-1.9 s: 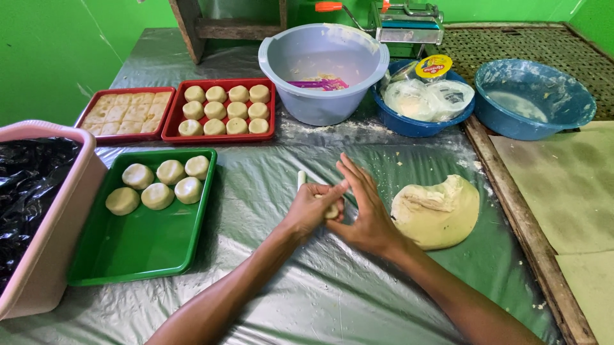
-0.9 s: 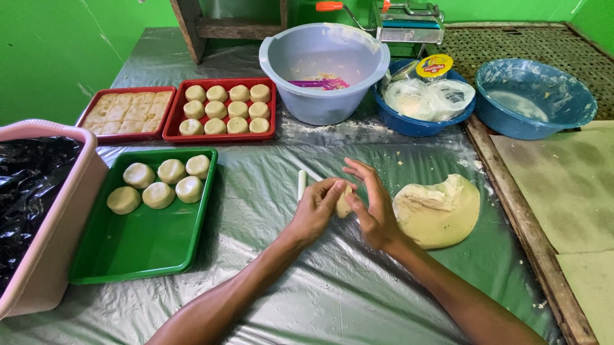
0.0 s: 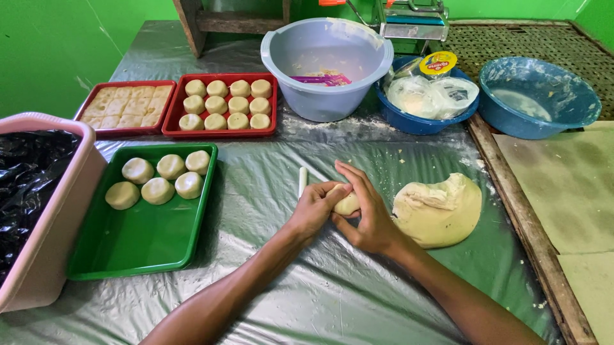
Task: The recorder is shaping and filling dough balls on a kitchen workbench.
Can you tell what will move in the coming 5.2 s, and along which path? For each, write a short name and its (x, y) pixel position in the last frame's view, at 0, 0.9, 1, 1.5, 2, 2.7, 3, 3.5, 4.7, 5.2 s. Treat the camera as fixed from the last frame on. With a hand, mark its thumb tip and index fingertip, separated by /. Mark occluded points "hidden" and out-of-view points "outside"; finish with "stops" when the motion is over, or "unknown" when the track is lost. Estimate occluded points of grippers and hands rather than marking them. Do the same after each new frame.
small pale dough ball: (346, 201) (343, 201) (344, 201) (340, 193) (335, 190) (333, 192) (333, 193) (334, 197) stops
left hand: (351, 185)/(356, 188) (356, 191)/(357, 201) (355, 188)/(357, 200) (366, 199)/(358, 197) (359, 190)/(350, 190) (355, 193)/(345, 192) (355, 197)/(345, 196) (354, 203)/(348, 204) (345, 195)/(346, 189) (351, 198)/(350, 202)
right hand: (332, 215)/(335, 169) (346, 199)/(343, 160) (341, 203)/(340, 163) (343, 201)/(335, 169) (342, 197)/(338, 168) (345, 196)/(339, 171) (343, 197)/(337, 173) (340, 202)/(333, 178) (342, 199)/(332, 177) (338, 204)/(329, 180)

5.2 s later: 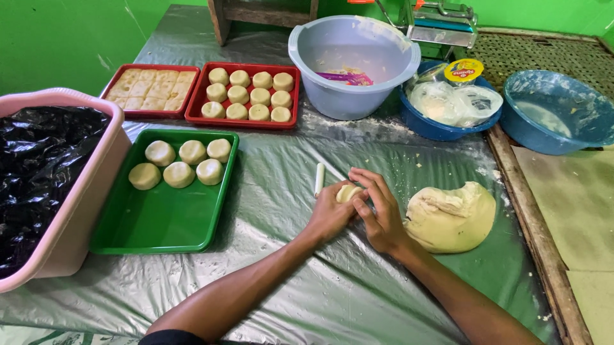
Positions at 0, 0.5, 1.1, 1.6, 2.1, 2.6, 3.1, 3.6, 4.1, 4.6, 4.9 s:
small pale dough ball: (348, 196) (345, 195) (353, 208) (355, 202) (337, 191) (339, 193) (345, 188) (352, 192) (341, 196) (380, 202) (369, 219)
left hand: (365, 196)/(364, 199) (361, 193)/(361, 202) (359, 188)/(363, 209) (354, 190)/(361, 208) (370, 188)/(354, 190) (350, 191)/(356, 186) (360, 193)/(360, 177) (363, 187)/(366, 188) (362, 180)/(360, 209) (360, 172)/(385, 182) (354, 169)/(374, 179)
right hand: (355, 199)/(347, 176) (354, 200)/(350, 175) (352, 203)/(348, 178) (352, 202)/(345, 180) (355, 201)/(350, 175) (355, 199)/(351, 178) (353, 200)/(350, 178) (352, 200)/(346, 176) (359, 197)/(354, 173) (368, 191)/(366, 186) (369, 209)/(367, 214)

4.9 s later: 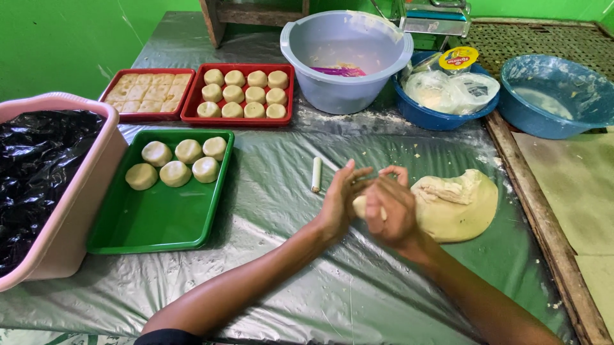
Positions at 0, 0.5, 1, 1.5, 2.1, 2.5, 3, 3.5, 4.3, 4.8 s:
small pale dough ball: (367, 207) (345, 185) (339, 182) (346, 179) (358, 195) (368, 207) (385, 207) (373, 206) (390, 220) (381, 212)
left hand: (349, 157)/(372, 168) (375, 176)/(369, 184) (363, 170)/(354, 186) (361, 181)/(361, 162) (318, 146)/(358, 149) (352, 161)/(374, 142) (370, 203)/(376, 153) (375, 216)/(355, 143) (404, 261)/(394, 163) (409, 248)/(377, 157)
right hand: (366, 197)/(365, 203) (361, 188)/(367, 161) (360, 187)/(362, 165) (353, 195)/(356, 163) (335, 210)/(330, 201) (384, 182)/(378, 135) (411, 176)/(411, 120) (406, 191)/(389, 130) (425, 162)/(383, 136) (428, 174)/(390, 124)

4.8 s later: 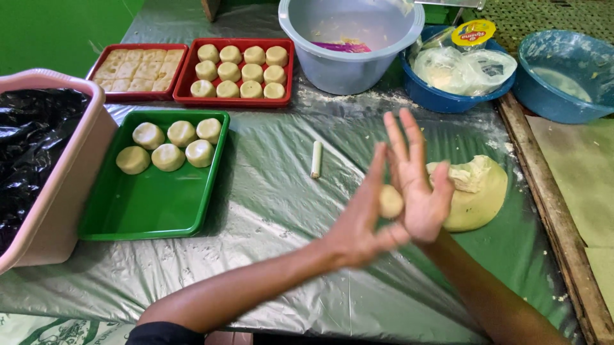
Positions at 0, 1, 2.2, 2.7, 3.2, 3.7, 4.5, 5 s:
small pale dough ball: (390, 201) hidden hidden (400, 210) (391, 174) (372, 162) (382, 185) (381, 185)
left hand: (420, 242)/(386, 141) (379, 190)/(376, 117) (430, 256)/(413, 146) (430, 228)/(408, 146) (402, 178)/(373, 124) (384, 166)/(363, 143) (391, 185)/(366, 139) (391, 195)/(374, 145)
right hand: (443, 161)/(402, 105) (388, 181)/(365, 174) (419, 171)/(380, 145) (444, 163)/(394, 127) (438, 150)/(404, 120) (365, 174)/(374, 146) (359, 192)/(362, 171) (360, 197)/(360, 173)

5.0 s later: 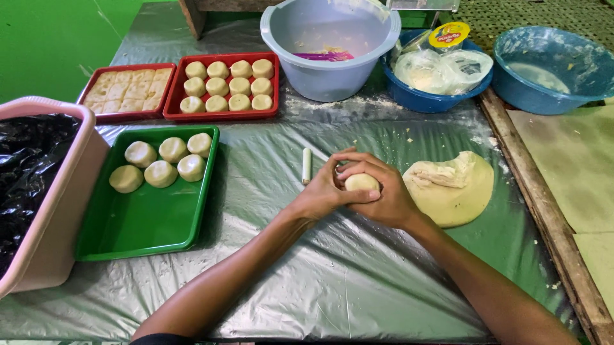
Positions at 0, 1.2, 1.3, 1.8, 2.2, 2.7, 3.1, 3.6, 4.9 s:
small pale dough ball: (362, 188) (343, 182) (339, 179) (334, 183) (332, 182) (333, 184) (337, 183) (339, 183) (338, 188)
left hand: (372, 196)/(354, 149) (351, 181)/(332, 150) (347, 176)/(325, 149) (342, 179)/(327, 157) (346, 185)/(327, 157) (341, 182)/(323, 156) (350, 188)/(323, 154) (337, 175)/(321, 157) (343, 180)/(323, 155)
right hand: (343, 200)/(340, 177) (327, 198)/(324, 177) (323, 196)/(321, 174) (316, 199)/(310, 176) (313, 200)/(311, 180) (324, 204)/(311, 174) (323, 199)/(320, 183) (321, 197)/(316, 178) (319, 204)/(312, 182)

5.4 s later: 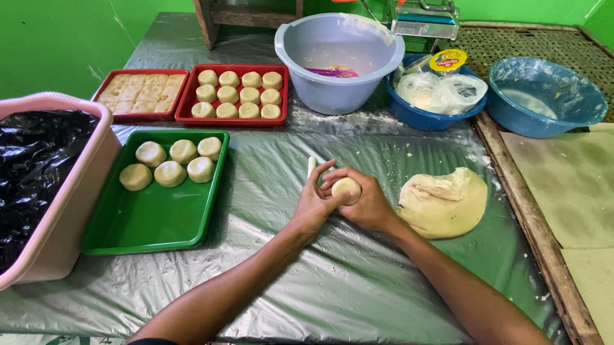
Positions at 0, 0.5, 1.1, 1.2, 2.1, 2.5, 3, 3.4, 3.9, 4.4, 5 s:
left hand: (353, 192)/(333, 159) (347, 183)/(332, 162) (344, 178)/(338, 163) (344, 178)/(338, 163) (353, 190)/(330, 159) (361, 202)/(333, 159) (353, 191)/(332, 159) (351, 190)/(331, 159) (345, 187)/(323, 154) (353, 202)/(328, 155) (349, 191)/(329, 160)
right hand: (334, 205)/(325, 180) (328, 208)/(324, 191) (327, 210)/(328, 190) (324, 211)/(322, 187) (335, 202)/(328, 183) (332, 201)/(327, 185) (328, 204)/(327, 189) (326, 212)/(324, 196) (327, 214)/(320, 179) (326, 209)/(323, 184) (331, 203)/(326, 181)

